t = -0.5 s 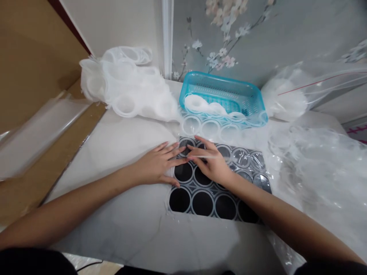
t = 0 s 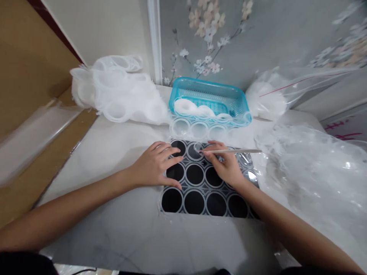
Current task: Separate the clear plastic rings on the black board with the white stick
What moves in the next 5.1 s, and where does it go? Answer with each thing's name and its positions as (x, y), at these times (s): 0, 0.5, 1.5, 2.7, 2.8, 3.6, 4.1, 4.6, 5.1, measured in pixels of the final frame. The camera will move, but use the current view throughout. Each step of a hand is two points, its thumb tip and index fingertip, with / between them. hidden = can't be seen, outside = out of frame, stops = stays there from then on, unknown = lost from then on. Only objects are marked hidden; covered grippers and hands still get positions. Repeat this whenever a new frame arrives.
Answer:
white stick with blade tip: (231, 151) (225, 154) (247, 157) (269, 162) (269, 161) (294, 159) (272, 159) (264, 168) outside
left hand: (180, 188)/(184, 158) (181, 183)/(197, 160) (196, 183)/(211, 162) (217, 184)/(228, 165) (216, 184)/(228, 165) (224, 185)/(235, 164) (232, 185)/(243, 164) (231, 184)/(243, 166) (232, 173)/(238, 159)
right hand: (208, 149)/(204, 151) (201, 158)/(197, 158) (221, 158)/(215, 157) (242, 158)/(235, 158) (240, 159)/(234, 159) (263, 156)/(253, 155) (257, 156)/(247, 156) (252, 159)/(244, 158) outside

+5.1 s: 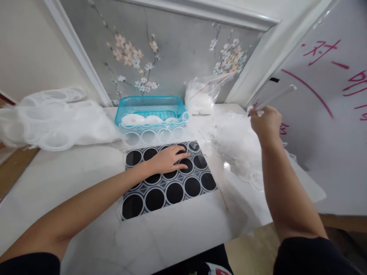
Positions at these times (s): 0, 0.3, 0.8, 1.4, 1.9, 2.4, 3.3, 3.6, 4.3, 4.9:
white stick with blade tip: (274, 99) (245, 122) (203, 145) (198, 154) (253, 123) (231, 172) (207, 130) (200, 146) (200, 135) (199, 186)
left hand: (187, 167)/(190, 155) (180, 155)/(181, 154) (190, 167)/(192, 157) (190, 171)/(194, 160) (179, 154)/(182, 154) (185, 154)/(184, 157) (123, 131)/(124, 135) (130, 144)/(129, 145) (135, 137)/(133, 140) (130, 191)/(133, 187)
right hand: (252, 110)/(252, 110) (223, 129)/(221, 129) (197, 145)/(195, 150) (203, 145)/(196, 144) (237, 131)/(237, 132) (216, 153)/(208, 150) (192, 115)/(201, 118) (183, 133)/(191, 135) (189, 124)/(194, 127) (178, 173)/(170, 170)

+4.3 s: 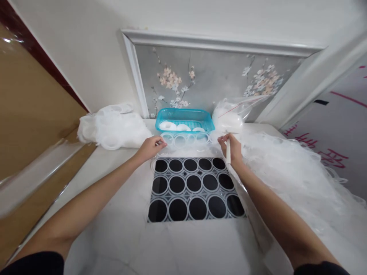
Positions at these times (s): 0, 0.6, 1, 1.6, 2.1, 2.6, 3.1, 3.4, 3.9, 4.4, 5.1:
white stick with blade tip: (228, 150) (227, 204) (241, 175) (237, 171) (239, 168) (195, 187) (187, 182) (186, 180) (181, 226) (206, 179) (187, 186)
left hand: (167, 144)/(164, 146) (159, 192)/(160, 188) (157, 175)/(157, 170) (160, 163)/(158, 164) (162, 188)/(164, 176) (160, 224)/(164, 214) (161, 223)/(163, 212) (161, 223)/(163, 211) (161, 222)/(163, 210) (160, 211)/(160, 210) (161, 216)/(161, 211)
right hand: (217, 139)/(223, 142) (205, 185)/(195, 181) (223, 166)/(236, 168) (228, 159)/(234, 161) (232, 154)/(239, 156) (167, 188)/(167, 188) (163, 195)/(168, 197) (166, 195)/(169, 197) (169, 200)/(165, 205) (186, 181)/(190, 182) (167, 194)/(166, 196)

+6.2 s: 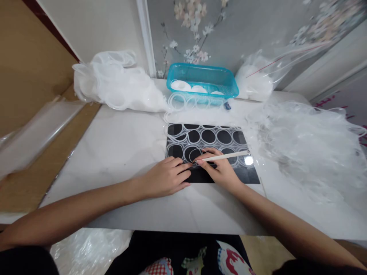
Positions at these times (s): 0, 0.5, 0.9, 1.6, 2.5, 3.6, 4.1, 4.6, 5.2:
white stick with blade tip: (224, 157) (264, 119) (244, 160) (288, 132) (260, 166) (276, 164) (313, 144) (319, 129) (302, 153)
sheet of clear plastic rings: (206, 138) (208, 136) (208, 137) (206, 135) (206, 136) (207, 132) (206, 132) (210, 141) (216, 144)
bunch of loose clear plastic rings: hidden hidden hidden hidden hidden hidden hidden (254, 133) (267, 156)
left hand: (190, 184)/(188, 175) (190, 185)/(187, 174) (205, 185)/(201, 174) (206, 191)/(203, 176) (226, 184)/(224, 172) (239, 181)/(238, 169) (237, 183)/(241, 171) (198, 174)/(199, 168) (213, 166)/(205, 159)
right hand: (199, 159)/(195, 160) (243, 121)/(232, 119) (217, 162)/(213, 165) (264, 129)/(251, 127) (235, 163)/(228, 161) (255, 160)/(249, 163) (292, 139)/(280, 134) (276, 124)/(266, 128) (285, 149)/(276, 150)

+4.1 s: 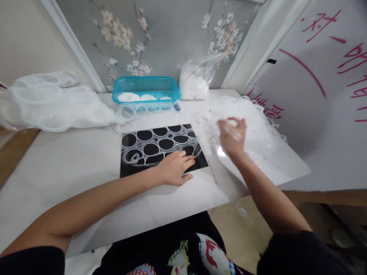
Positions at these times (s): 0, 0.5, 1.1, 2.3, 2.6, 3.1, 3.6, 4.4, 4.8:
white stick with blade tip: (232, 131) (227, 120) (216, 140) (163, 113) (162, 115) (154, 121) (155, 122) (159, 120) (142, 135)
sheet of clear plastic rings: (160, 138) (161, 146) (160, 148) (139, 151) stops
bunch of loose clear plastic rings: hidden (193, 131) (198, 148) (124, 160) (120, 164) (106, 170) (107, 169) (114, 163) (112, 171)
left hand: (192, 177)/(194, 165) (151, 178)/(154, 173) (153, 168)/(150, 163) (112, 167)/(117, 168) (109, 168)/(114, 166) (76, 185)/(90, 180) (71, 186)/(85, 181) (89, 167)/(101, 155) (116, 148)/(119, 117)
right hand: (220, 130)/(213, 128) (202, 121)/(200, 125) (205, 139)/(204, 142) (149, 115)/(147, 122) (145, 119)/(143, 125) (144, 125)/(139, 129) (145, 125)/(143, 129) (146, 123)/(143, 126) (140, 131)/(144, 141)

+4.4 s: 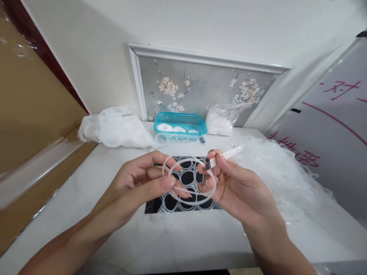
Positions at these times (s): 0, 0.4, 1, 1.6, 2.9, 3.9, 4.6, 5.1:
white stick with blade tip: (225, 156) (214, 165) (236, 163) (216, 150) (217, 138) (224, 175) (172, 168) (176, 172)
sheet of clear plastic rings: (185, 173) (185, 173) (187, 173) (185, 175) (183, 163) (185, 169) (187, 173) (187, 173)
left hand: (174, 179)/(177, 172) (183, 169)/(178, 145) (157, 217)/(161, 204) (155, 223)/(139, 214) (155, 139)/(151, 137) (159, 207)/(153, 208) (160, 230)/(165, 203) (162, 230)/(169, 205)
right hand: (216, 156)/(210, 157) (216, 163)/(212, 169) (223, 162)/(222, 162) (207, 146)/(208, 146) (211, 134)/(210, 136) (221, 193)/(225, 192) (155, 181)/(157, 186) (158, 183)/(159, 186)

